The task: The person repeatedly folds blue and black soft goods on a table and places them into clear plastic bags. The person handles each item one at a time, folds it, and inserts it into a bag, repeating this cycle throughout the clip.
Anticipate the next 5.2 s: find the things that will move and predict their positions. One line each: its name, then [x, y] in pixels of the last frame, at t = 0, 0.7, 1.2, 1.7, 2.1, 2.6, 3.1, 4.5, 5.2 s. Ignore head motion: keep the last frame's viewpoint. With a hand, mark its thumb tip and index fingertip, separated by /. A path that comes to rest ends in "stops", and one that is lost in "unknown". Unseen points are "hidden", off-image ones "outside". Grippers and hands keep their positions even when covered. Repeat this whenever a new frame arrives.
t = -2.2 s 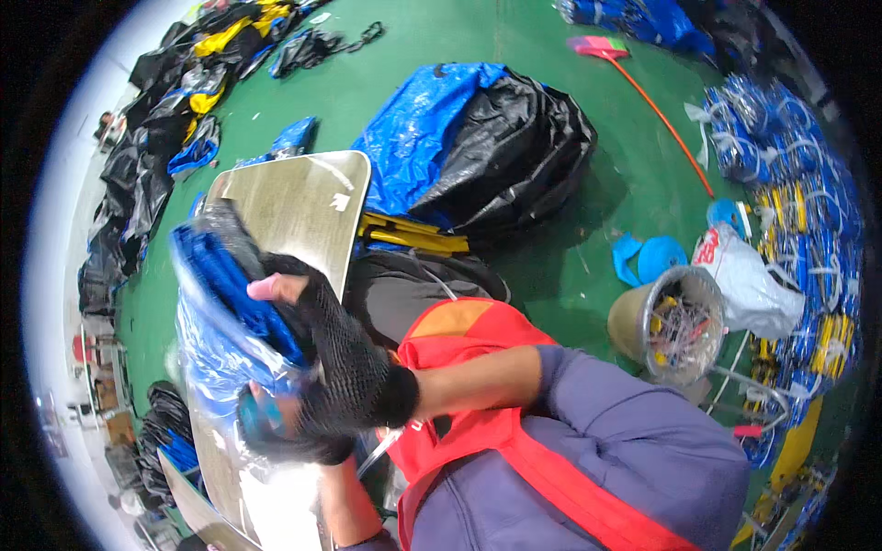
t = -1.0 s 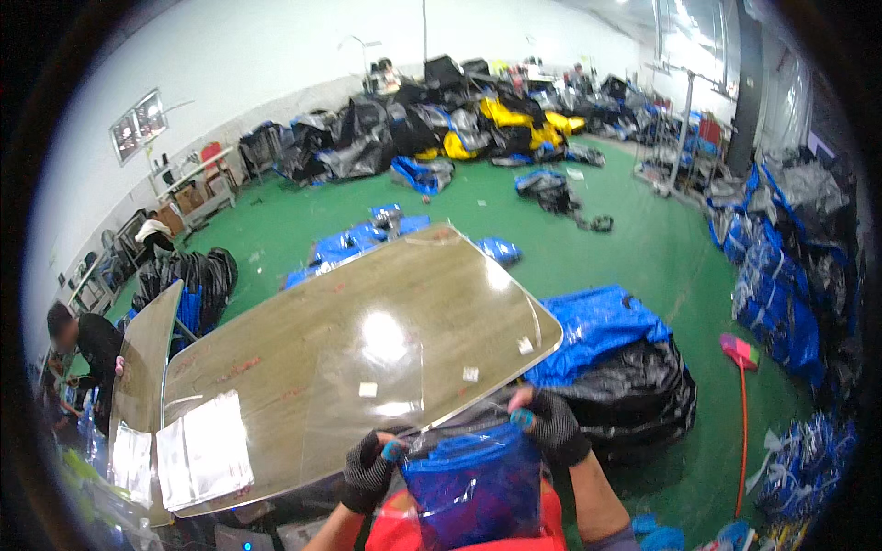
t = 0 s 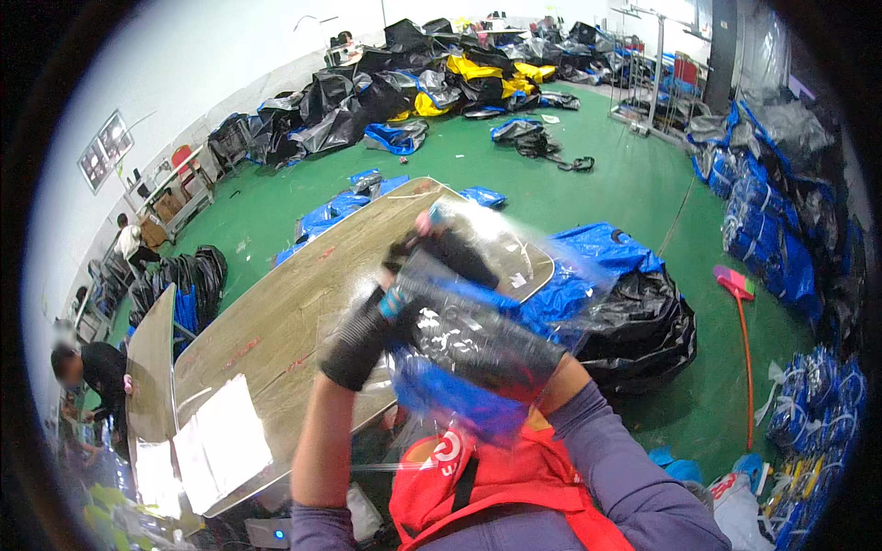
folded blue and black tarp bag: [466, 351] [452, 414] [441, 402] [444, 401] [440, 403] [429, 412] [433, 404] hidden hidden
clear plastic bag: [475, 324] [446, 395] [432, 379] [436, 383] [434, 390] [427, 405] [431, 398] hidden hidden
blue and black tarp bag with handles: [620, 296] [620, 296] [620, 296] [620, 296] [620, 296] [620, 296] [620, 296] [409, 261] [413, 365]
left hand: [401, 283]/[398, 266] [386, 369]/[391, 366] [355, 333]/[372, 332] [369, 343]/[377, 332] [346, 344]/[360, 344] [354, 411]/[365, 404] [355, 379]/[358, 360] [262, 300]/[293, 284] [278, 375]/[282, 379]
right hand: [445, 230]/[421, 235] [464, 317]/[463, 323] [395, 322]/[384, 315] [383, 328]/[382, 321] [502, 206]/[496, 212] [495, 359]/[472, 353] [459, 406]/[475, 343] [515, 412]/[504, 403] [514, 267]/[528, 265]

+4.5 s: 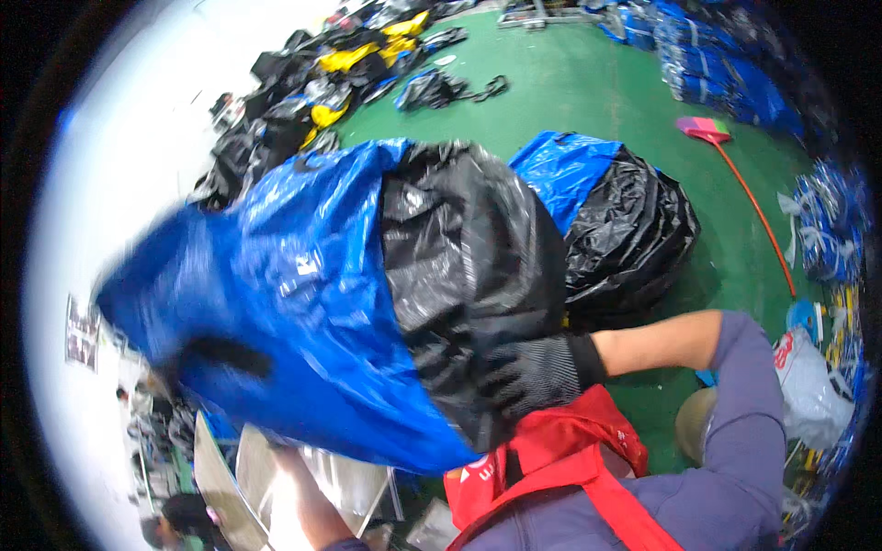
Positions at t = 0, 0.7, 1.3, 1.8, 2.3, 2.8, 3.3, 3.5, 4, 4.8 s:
blue and black tarp bag with handles: [351, 303] [415, 380] [419, 366] [385, 351] [369, 352] [441, 364] [425, 375] [419, 372] [442, 378] [438, 382]
left hand: [255, 409]/[271, 380] [314, 450]/[321, 451] [352, 392]/[331, 371] [265, 394]/[249, 398] [255, 410]/[248, 422] [456, 332]/[437, 290] [520, 447]/[522, 419] [400, 352]/[390, 329] [367, 365]/[363, 353] [363, 407]/[346, 386]
right hand: [518, 408]/[502, 407] [463, 240]/[479, 228] [429, 230]/[427, 184] [406, 170]/[405, 159] [384, 186]/[386, 165] [575, 322]/[572, 303] [399, 297]/[382, 269] [362, 281]/[358, 264] [417, 317]/[418, 309] [451, 281]/[416, 264]

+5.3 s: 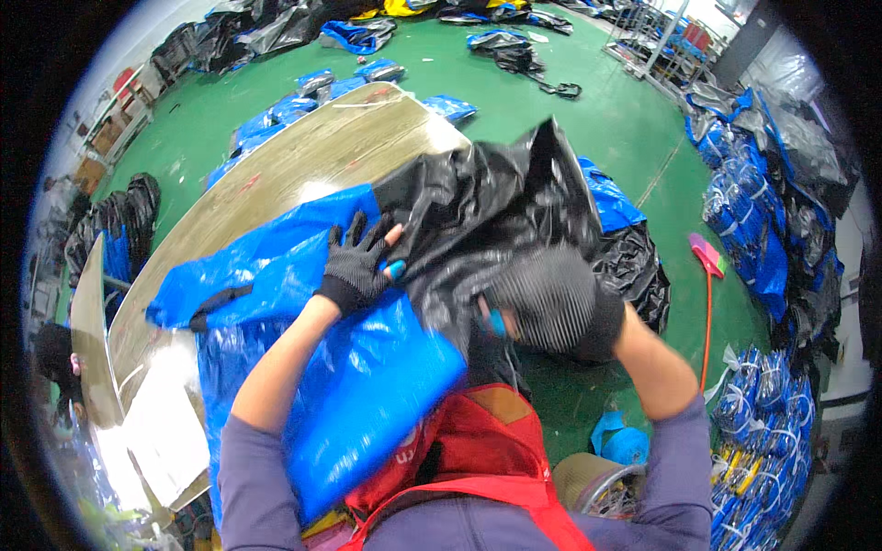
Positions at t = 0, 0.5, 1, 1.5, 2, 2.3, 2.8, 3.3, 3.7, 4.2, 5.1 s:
blue and black tarp bag with handles: [393, 303] [340, 296] [348, 293] [361, 278] [357, 278] [368, 277] [354, 288] [363, 290] [367, 277] [373, 281] [331, 292]
left hand: [393, 269]/[393, 228] [220, 431]/[212, 413] [211, 388]/[180, 365] [322, 304]/[312, 263] [381, 282]/[401, 259] [398, 302]/[411, 274] [236, 350]/[247, 337] [212, 354]/[206, 365] [377, 290]/[365, 239] [256, 295]/[239, 275] [403, 251]/[418, 222]
right hand: [487, 316]/[480, 298] [436, 228]/[441, 218] [421, 238]/[432, 224] [466, 221]/[484, 167] [450, 277]/[448, 270] [401, 212]/[413, 205] [434, 199]/[452, 197] [442, 203]/[462, 206] [433, 205]/[443, 186] [390, 259]/[383, 221] [421, 246]/[434, 207]

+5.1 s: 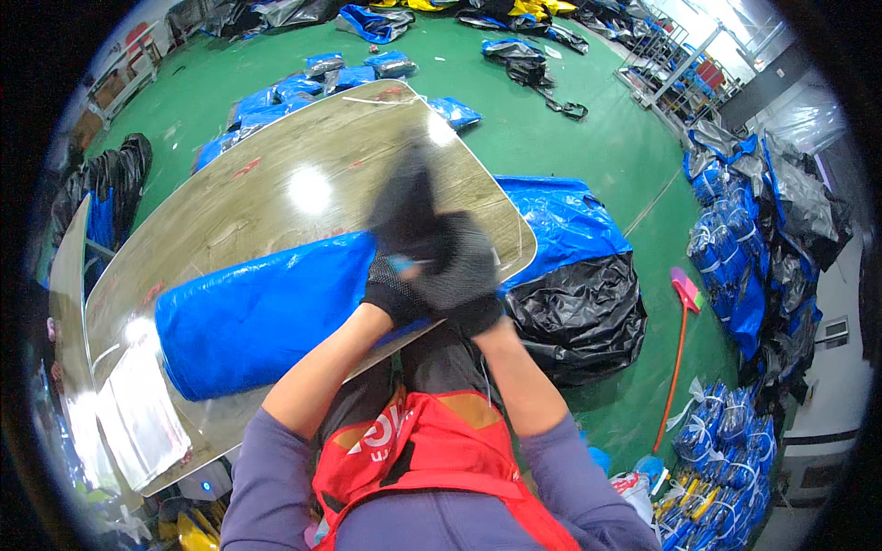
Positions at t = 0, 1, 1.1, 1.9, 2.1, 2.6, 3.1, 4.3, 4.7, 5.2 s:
blue and black tarp bag with handles: [324, 296] [303, 322] [302, 321] [374, 281] [372, 284] [373, 294] [419, 316] [438, 361] [413, 368] [350, 424]
clear plastic bag: hidden hidden hidden [205, 355] [205, 355] [205, 355] [205, 355] [265, 296] [258, 300] [277, 312]
left hand: [398, 261]/[418, 236] [180, 355]/[180, 351] [177, 354]/[180, 348] [382, 341]/[410, 307] [383, 362]/[396, 316] [374, 264]/[384, 234] [383, 336]/[355, 320] [320, 335]/[315, 327] [312, 330]/[311, 321] [308, 390]/[302, 379]
right hand: [420, 263]/[438, 225] [281, 319]/[277, 288] [282, 319]/[276, 290] [325, 377]/[319, 337] [371, 307]/[376, 253] [404, 339]/[399, 295] [466, 316]/[471, 285] [471, 343]/[473, 310] [439, 356]/[443, 322] [368, 322]/[363, 333]

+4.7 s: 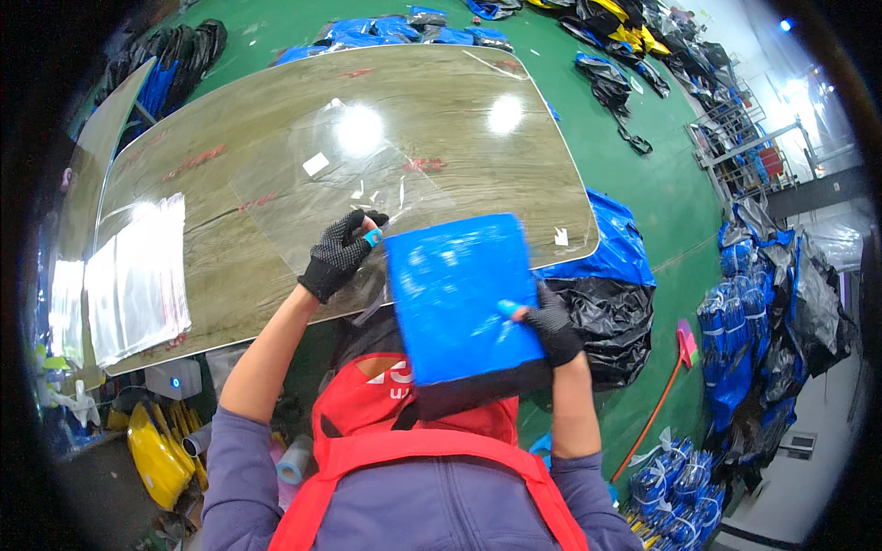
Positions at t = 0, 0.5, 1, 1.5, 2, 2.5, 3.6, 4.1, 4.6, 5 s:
blue and black tarp bag with handles: [466, 311] [387, 348] [392, 345] [388, 348] [391, 347] [397, 342] [396, 367] [430, 364] [415, 374] [421, 367]
clear plastic bag: [338, 193] [357, 209] [347, 210] [340, 208] [382, 210] [392, 200] [420, 248] [445, 267] [421, 305] [418, 295]
left hand: [379, 242]/[380, 233] [359, 298]/[358, 285] [361, 302]/[362, 275] [353, 308]/[351, 281] [354, 309]/[352, 278] [365, 298]/[354, 261] [347, 322]/[327, 304] [366, 346]/[360, 337] [379, 398]/[362, 336] [379, 361]/[374, 334]
right hand: [498, 306]/[506, 277] [437, 254]/[424, 263] [429, 260]/[429, 263] [404, 249]/[413, 253] [443, 263]/[444, 272] [457, 247]/[453, 250] [434, 352]/[443, 317] [469, 364]/[472, 346] [449, 403]/[448, 368] [458, 418]/[457, 388]

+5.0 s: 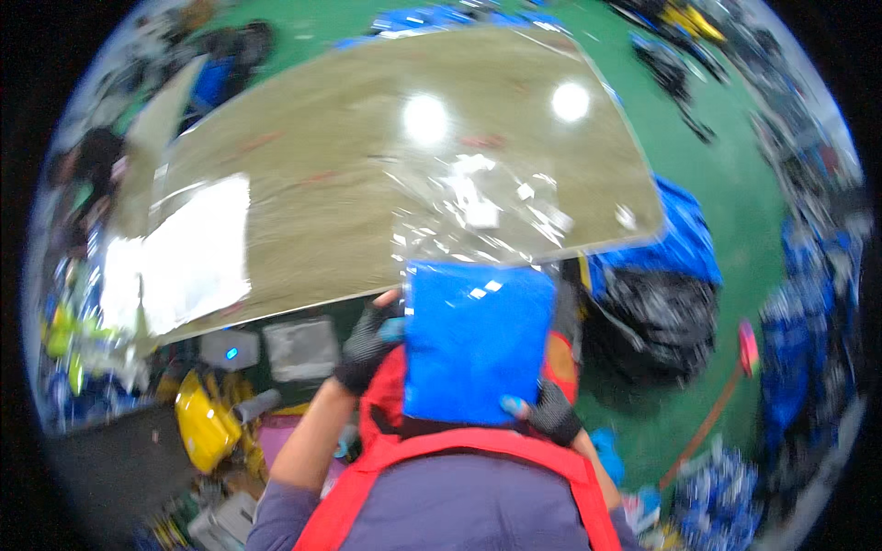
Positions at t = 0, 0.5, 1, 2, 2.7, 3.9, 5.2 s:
blue and black tarp bag with handles: [475, 344] [497, 337] [484, 352] [515, 326] [482, 310] [524, 328] [474, 304]
clear plastic bag: [475, 269] [498, 269] [496, 300] [517, 365] [478, 321] [523, 292] [475, 277]
left hand: [432, 334]/[430, 307] [448, 371]/[454, 305] [442, 342]/[442, 310] [458, 285]/[460, 236] [440, 260]/[444, 251] [488, 245]/[487, 212] [405, 176]/[424, 174]
right hand: [509, 400]/[512, 370] [517, 328]/[524, 289] [526, 372]/[534, 322] [580, 239]/[569, 206] [574, 248]/[570, 234] [584, 150]/[535, 141] [503, 122]/[500, 118]

